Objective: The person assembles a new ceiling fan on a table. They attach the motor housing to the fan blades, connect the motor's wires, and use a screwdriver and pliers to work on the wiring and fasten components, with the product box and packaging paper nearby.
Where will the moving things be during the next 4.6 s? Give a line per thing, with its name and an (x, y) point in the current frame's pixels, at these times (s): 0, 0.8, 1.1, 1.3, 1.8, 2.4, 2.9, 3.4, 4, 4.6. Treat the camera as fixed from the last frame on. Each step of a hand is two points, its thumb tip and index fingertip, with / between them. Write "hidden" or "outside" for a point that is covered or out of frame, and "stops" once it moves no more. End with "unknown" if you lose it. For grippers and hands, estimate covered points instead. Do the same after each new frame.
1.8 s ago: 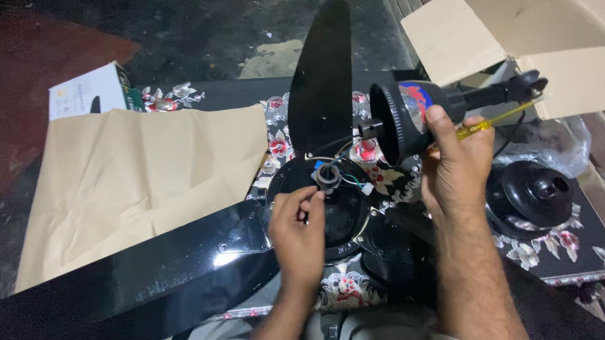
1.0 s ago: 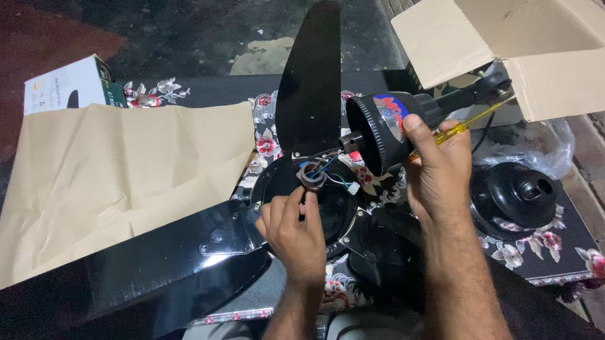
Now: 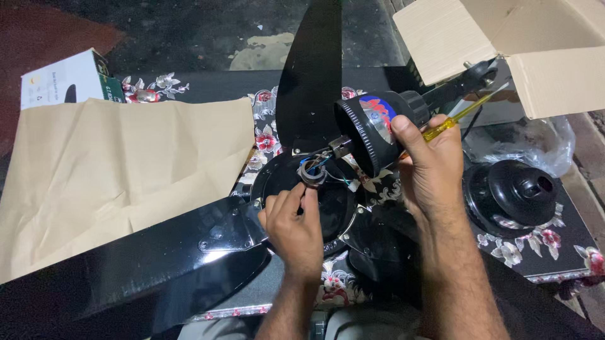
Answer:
black fan downrod with canopy cup: (395, 123) (387, 116) (376, 118) (378, 120) (379, 131) (376, 132) (377, 126) (375, 121) stops
yellow screwdriver: (451, 121) (442, 110) (433, 112) (435, 111) (435, 120) (434, 121) (435, 118) (435, 112) stops
thin black wire: (315, 159) (304, 179) (301, 182) (299, 184) (308, 171) (316, 165) (316, 170) (308, 183) stops
left hand: (312, 190)/(309, 187) (309, 204)/(305, 208) (312, 216)/(307, 214) (310, 215)/(305, 217) (293, 186)/(294, 180) (310, 176)/(309, 159) (311, 183)/(308, 174) (300, 197)/(293, 186) (309, 195)/(304, 189) (312, 189)/(301, 187)
right hand: (403, 125)/(429, 120) (371, 133)/(418, 107) (364, 138)/(412, 108) (368, 136)/(415, 106) (388, 129)/(412, 120) (386, 129)/(409, 120) (380, 128)/(409, 113) (368, 131)/(411, 111) stops

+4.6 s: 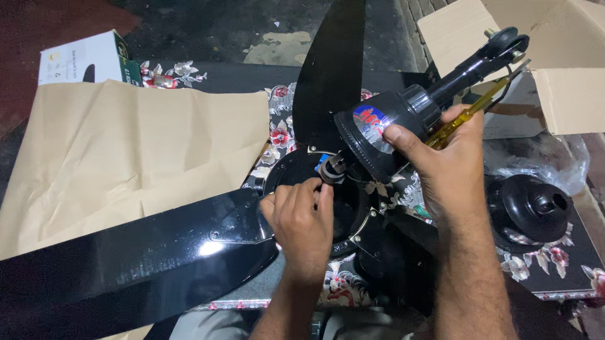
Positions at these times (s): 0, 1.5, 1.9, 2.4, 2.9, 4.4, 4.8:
black fan downrod with canopy cup: (402, 118) (416, 111) (412, 115) (400, 122) (381, 110) (383, 148) (389, 128)
yellow screwdriver: (465, 116) (482, 114) (488, 105) (495, 121) (505, 101) (466, 142) (504, 122)
left hand: (330, 185)/(320, 182) (330, 194)/(323, 192) (333, 191)/(325, 195) (323, 185)/(321, 176) (331, 190)/(322, 180) (320, 186)/(313, 178) (322, 187)/(317, 180)
right hand: (393, 131)/(444, 110) (425, 112)/(460, 105) (468, 96)/(440, 96) (466, 97)/(463, 103) (473, 72)/(480, 93) (445, 120)/(432, 122) (478, 94)/(477, 116)

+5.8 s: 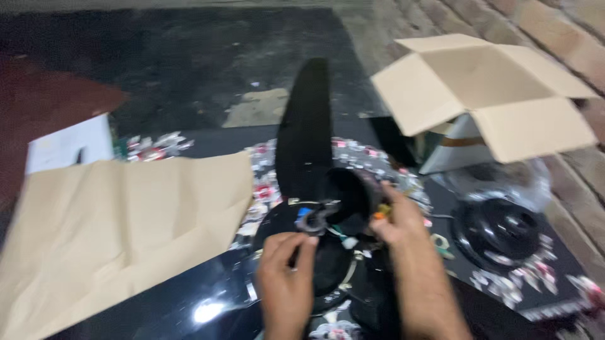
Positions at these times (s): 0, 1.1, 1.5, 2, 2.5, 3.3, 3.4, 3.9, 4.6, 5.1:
black fan downrod with canopy cup: (352, 198) (358, 202) (358, 201) (359, 201) (361, 197) (354, 188) (353, 188) (378, 177) (369, 182) (372, 182)
yellow screwdriver: (385, 208) (403, 209) (402, 205) (410, 203) (425, 199) (383, 199) (384, 198) (406, 189) (397, 192) (399, 191)
thin black wire: (316, 219) (335, 212) (336, 212) (337, 214) (333, 210) stops
left hand: (310, 243)/(305, 241) (325, 235)/(321, 234) (326, 237)/(323, 238) (327, 237)/(326, 239) (325, 235)/(323, 236) (324, 237)/(322, 237) (324, 238)/(323, 240) (320, 245)/(318, 248) (319, 252)/(313, 254) (315, 239)/(312, 237)
right hand: (383, 183)/(378, 183) (382, 194)/(378, 191) (377, 186)/(371, 185) (379, 189)/(372, 188) (396, 183)/(396, 194) (348, 187)/(355, 200) (349, 190)/(359, 202) (362, 185)/(378, 200) (363, 182)/(368, 197) (368, 180)/(357, 191)

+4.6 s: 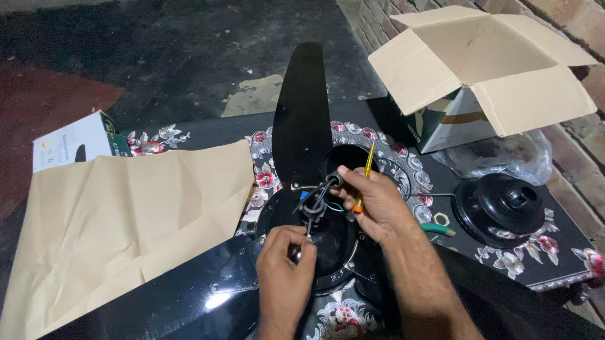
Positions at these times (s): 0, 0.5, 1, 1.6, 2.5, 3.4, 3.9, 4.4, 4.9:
black fan downrod with canopy cup: (347, 167) (350, 166) (359, 166) (366, 165) (363, 171) stops
yellow screwdriver: (366, 175) (372, 172) (388, 164) (394, 168) (434, 199) (424, 200) stops
green-handled pliers: (436, 230) (436, 230) (436, 230) (436, 230) (436, 230) (436, 230) (429, 208) (461, 181) (372, 212)
thin black wire: (315, 201) (317, 197) (318, 200) (319, 197) (314, 194) (322, 188) (319, 189) (320, 186) (315, 185)
left hand: (308, 243)/(303, 245) (303, 231)/(300, 229) (308, 235)/(303, 241) (309, 232)/(302, 232) (304, 230)/(301, 228) (307, 196)/(302, 184) (307, 197)/(304, 190) (307, 186)/(310, 182) (305, 185)/(311, 186)
right hand: (344, 168)/(350, 182) (348, 165)/(340, 177) (352, 168)/(356, 178) (360, 164)/(356, 175) (417, 217)/(417, 207) (426, 232)/(414, 220) (435, 219)/(434, 208) (492, 205)/(470, 201) (404, 243)/(373, 235)

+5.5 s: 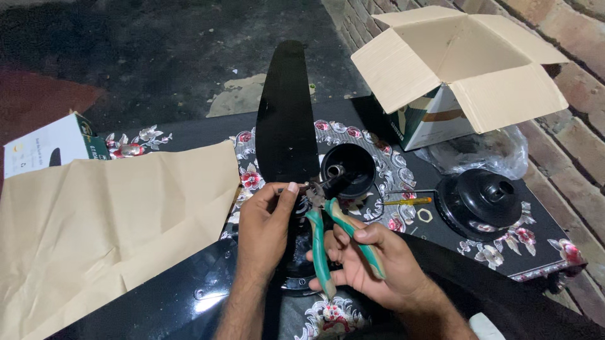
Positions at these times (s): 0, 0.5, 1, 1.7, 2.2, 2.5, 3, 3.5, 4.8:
green-handled pliers: (335, 231) (335, 233) (337, 231) (328, 231) (335, 238) (332, 239) (323, 253) (399, 220) (402, 200)
thin black wire: (302, 187) (305, 187) (304, 187) (302, 187) (289, 186) (295, 189) (312, 201) stops
left hand: (295, 187)/(302, 190) (297, 188)/(304, 192) (295, 188)/(304, 190) (293, 187)/(305, 190) (271, 181)/(286, 187) (275, 188)/(274, 179) (286, 224)/(280, 207) (289, 221)/(281, 216) (295, 236)/(295, 236)
right hand: (358, 230)/(332, 233) (351, 238)/(322, 222) (330, 244)/(314, 231) (325, 225)/(318, 234) (334, 237)/(315, 241) (328, 240)/(320, 254) (322, 256)/(318, 274) (412, 219)/(403, 239) (402, 212)/(408, 205)

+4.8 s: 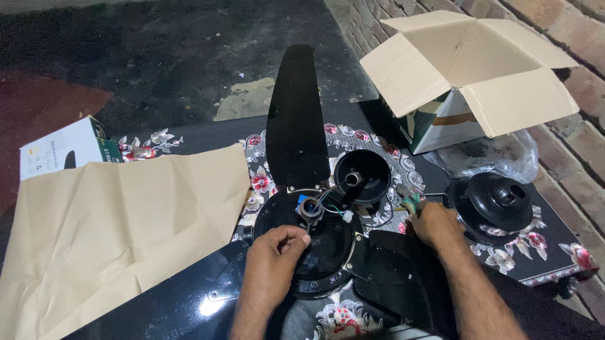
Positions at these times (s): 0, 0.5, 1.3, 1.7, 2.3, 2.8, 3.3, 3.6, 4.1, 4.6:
green-handled pliers: (410, 203) (422, 212) stops
left hand: (306, 239)/(305, 239) (306, 231)/(302, 228) (309, 221)/(309, 213) (308, 223)/(304, 216) (316, 233)/(314, 219) (325, 242)/(310, 219) (306, 225)/(302, 221) (306, 222)/(306, 219) (309, 231)/(317, 220) (320, 238)/(328, 223)
right hand: (410, 215)/(416, 208) (331, 224)/(324, 216) (327, 205)/(321, 217) (326, 208)/(318, 213) (323, 214)/(313, 214) (321, 220)/(313, 214) (319, 221)/(314, 215) (322, 216)/(312, 215) (322, 211)/(317, 212) (321, 209)/(316, 208)

